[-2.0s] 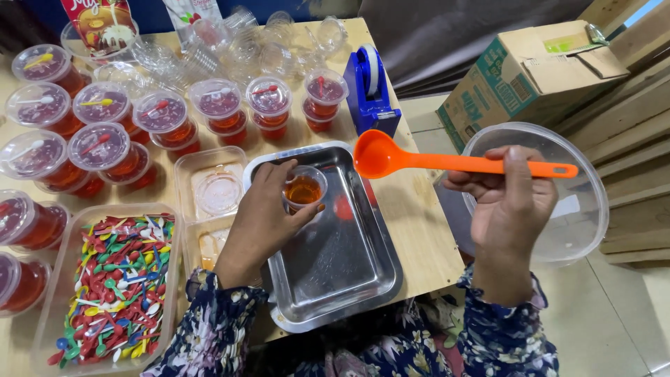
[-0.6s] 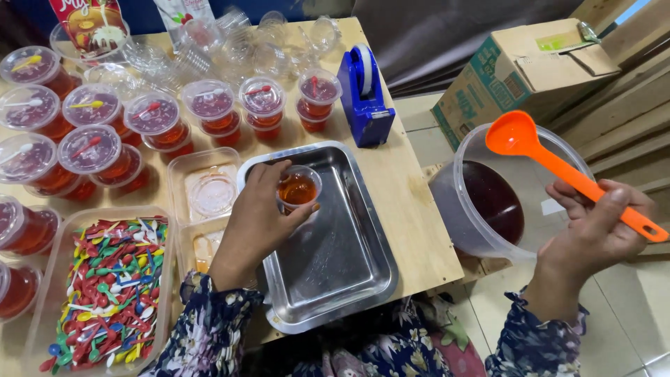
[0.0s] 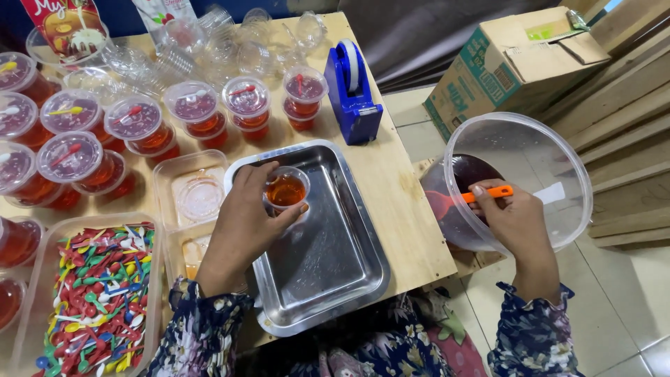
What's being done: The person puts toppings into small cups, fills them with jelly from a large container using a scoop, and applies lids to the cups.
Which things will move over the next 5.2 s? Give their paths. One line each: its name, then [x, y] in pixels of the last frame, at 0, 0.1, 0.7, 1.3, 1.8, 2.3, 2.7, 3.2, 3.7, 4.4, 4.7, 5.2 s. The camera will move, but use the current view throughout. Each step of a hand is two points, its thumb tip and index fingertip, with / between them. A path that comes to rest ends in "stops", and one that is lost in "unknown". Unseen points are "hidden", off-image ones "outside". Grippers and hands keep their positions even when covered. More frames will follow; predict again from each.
orange plastic ladle: [467, 198] [475, 195] [545, 184] [541, 184] [546, 185] [548, 185] [544, 185] [542, 184] [520, 172] [350, 186] [333, 203] [345, 197]
right hand: [477, 188]/[471, 190] [493, 183]/[485, 188] [598, 181]/[581, 186] [595, 182]/[582, 188] [607, 184]/[587, 189] [610, 183]/[588, 191] [605, 186]/[585, 192] [604, 182]/[582, 189] [579, 167]/[560, 173] [379, 197]/[373, 198] [358, 244]/[352, 228] [365, 208]/[361, 207]

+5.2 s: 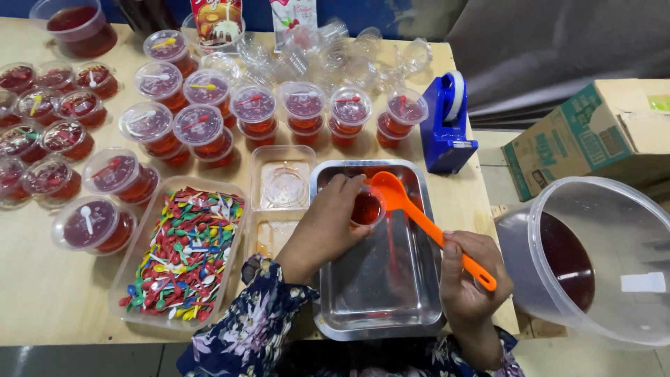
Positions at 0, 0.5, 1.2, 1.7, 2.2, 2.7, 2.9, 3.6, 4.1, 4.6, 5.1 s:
orange plastic ladle: [426, 224] [412, 239] [413, 250] stops
clear round cup lid: [283, 185] [283, 185] [283, 185] [282, 189] [284, 169] [370, 188] [371, 198] stops
left hand: [372, 231]/[367, 178] [383, 229]/[368, 175] [261, 172]/[270, 157] [258, 164]/[256, 152] [262, 170]/[257, 150] [352, 171]/[353, 149] [362, 177]/[359, 152] [359, 199]/[362, 165] [360, 198]/[362, 163] [363, 204]/[365, 164] [363, 206]/[364, 163]
right hand: [451, 242]/[446, 240] [424, 301]/[426, 271] [380, 207]/[372, 194] [287, 182]/[289, 175] [289, 156]/[284, 140] [385, 178]/[377, 164] [386, 189]/[380, 174] [376, 191]/[373, 177] [375, 199]/[369, 181] stops

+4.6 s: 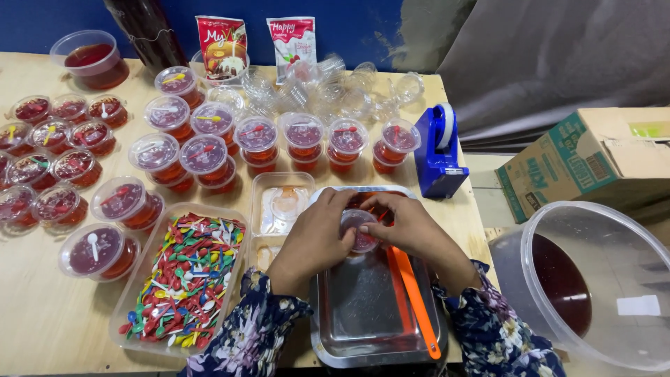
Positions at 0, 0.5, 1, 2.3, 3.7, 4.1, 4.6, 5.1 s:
left hand: [354, 232]/[356, 193] [354, 234]/[355, 192] [353, 234]/[355, 193] [351, 226]/[349, 201] [353, 226]/[355, 205] [353, 226]/[356, 203] [311, 231]/[313, 206] [118, 309]/[133, 274]
right hand: [366, 228]/[362, 207] [366, 226]/[363, 206] [361, 227]/[359, 205] [364, 226]/[362, 198] [369, 225]/[367, 202] [367, 224]/[364, 201] [370, 209]/[369, 195] [217, 267]/[214, 261]

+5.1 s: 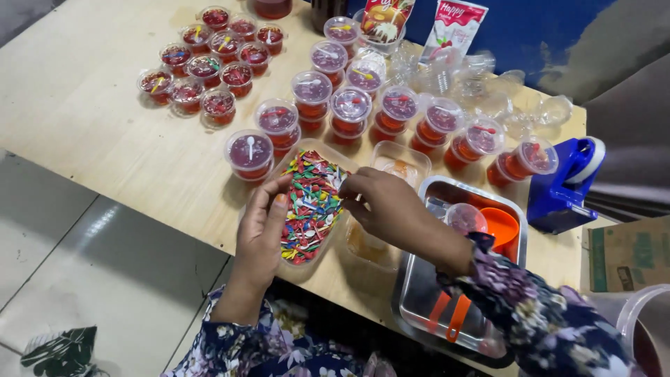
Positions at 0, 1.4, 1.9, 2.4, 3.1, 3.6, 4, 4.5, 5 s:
strip of clear tape: hidden hidden hidden hidden [584, 206] [581, 221] [568, 229] [503, 202] [495, 210]
left hand: [286, 201]/[294, 179] [491, 201]/[503, 181] [484, 189]/[494, 176] [550, 194]/[556, 184] [585, 211]/[582, 208] [594, 225]/[578, 218] [589, 223]/[585, 208] [505, 191]/[508, 185] [503, 215]/[507, 200]
right hand: [347, 203]/[345, 197] [494, 211]/[491, 200] [495, 217]/[495, 210] [614, 205]/[619, 200] [589, 205]/[584, 211] [572, 221]/[566, 225] [583, 239]/[583, 244] [504, 205]/[499, 199] [498, 214]/[494, 205]

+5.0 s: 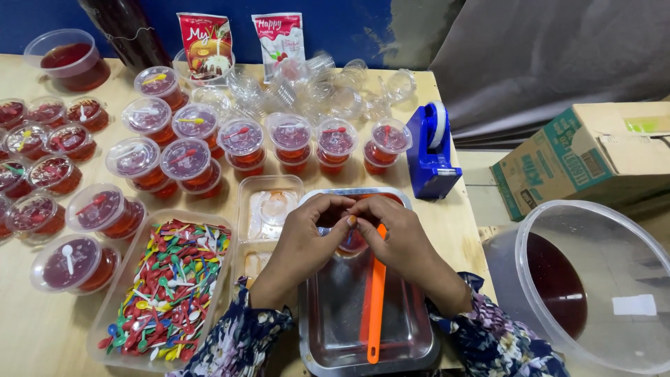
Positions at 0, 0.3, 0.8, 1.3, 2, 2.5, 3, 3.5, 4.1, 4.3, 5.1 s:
left hand: [355, 219]/[356, 201] [354, 221]/[355, 201] [350, 219]/[355, 204] [346, 210]/[351, 206] [346, 212]/[353, 202] [343, 213]/[347, 208] [346, 217]/[348, 209] [348, 226]/[349, 217] [346, 230]/[346, 217] stops
right hand: [356, 217]/[349, 210] [354, 218]/[347, 210] [355, 223]/[348, 186] [354, 218]/[354, 186] [358, 223]/[356, 196] [359, 220]/[357, 195] [362, 225]/[357, 201] [361, 234]/[358, 207] [359, 234]/[354, 212] [359, 233]/[353, 219] [363, 234]/[356, 228]

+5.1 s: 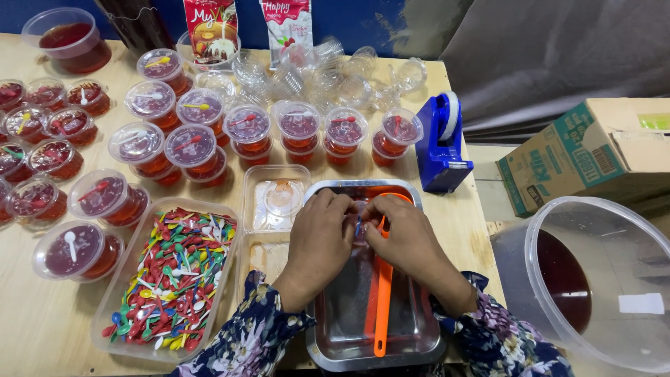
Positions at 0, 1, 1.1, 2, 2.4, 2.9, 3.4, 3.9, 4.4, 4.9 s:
small clear cup of red jelly: [360, 228] [359, 229] [360, 229] [359, 229] [359, 229] [360, 228] [358, 227] [346, 229] stops
stack of empty clear cups: [295, 61] [295, 61] [295, 61] [295, 61] [295, 61] [295, 61] [295, 61] [295, 61] [284, 65] [282, 64]
left hand: [350, 221]/[354, 213] [348, 220]/[354, 212] [349, 220]/[354, 212] [351, 220]/[353, 213] [348, 219]/[354, 212] [352, 221]/[353, 212] [341, 214]/[348, 207] [227, 138]/[247, 141] [273, 63]/[273, 81] [259, 57]/[266, 75]
right hand: [370, 227]/[363, 221] [369, 223]/[363, 220] [368, 223]/[363, 220] [365, 225]/[362, 218] [368, 225]/[362, 216] [366, 225]/[362, 214] [368, 222]/[363, 212] [332, 147]/[331, 140] [284, 81]/[293, 97] [286, 48]/[285, 85]

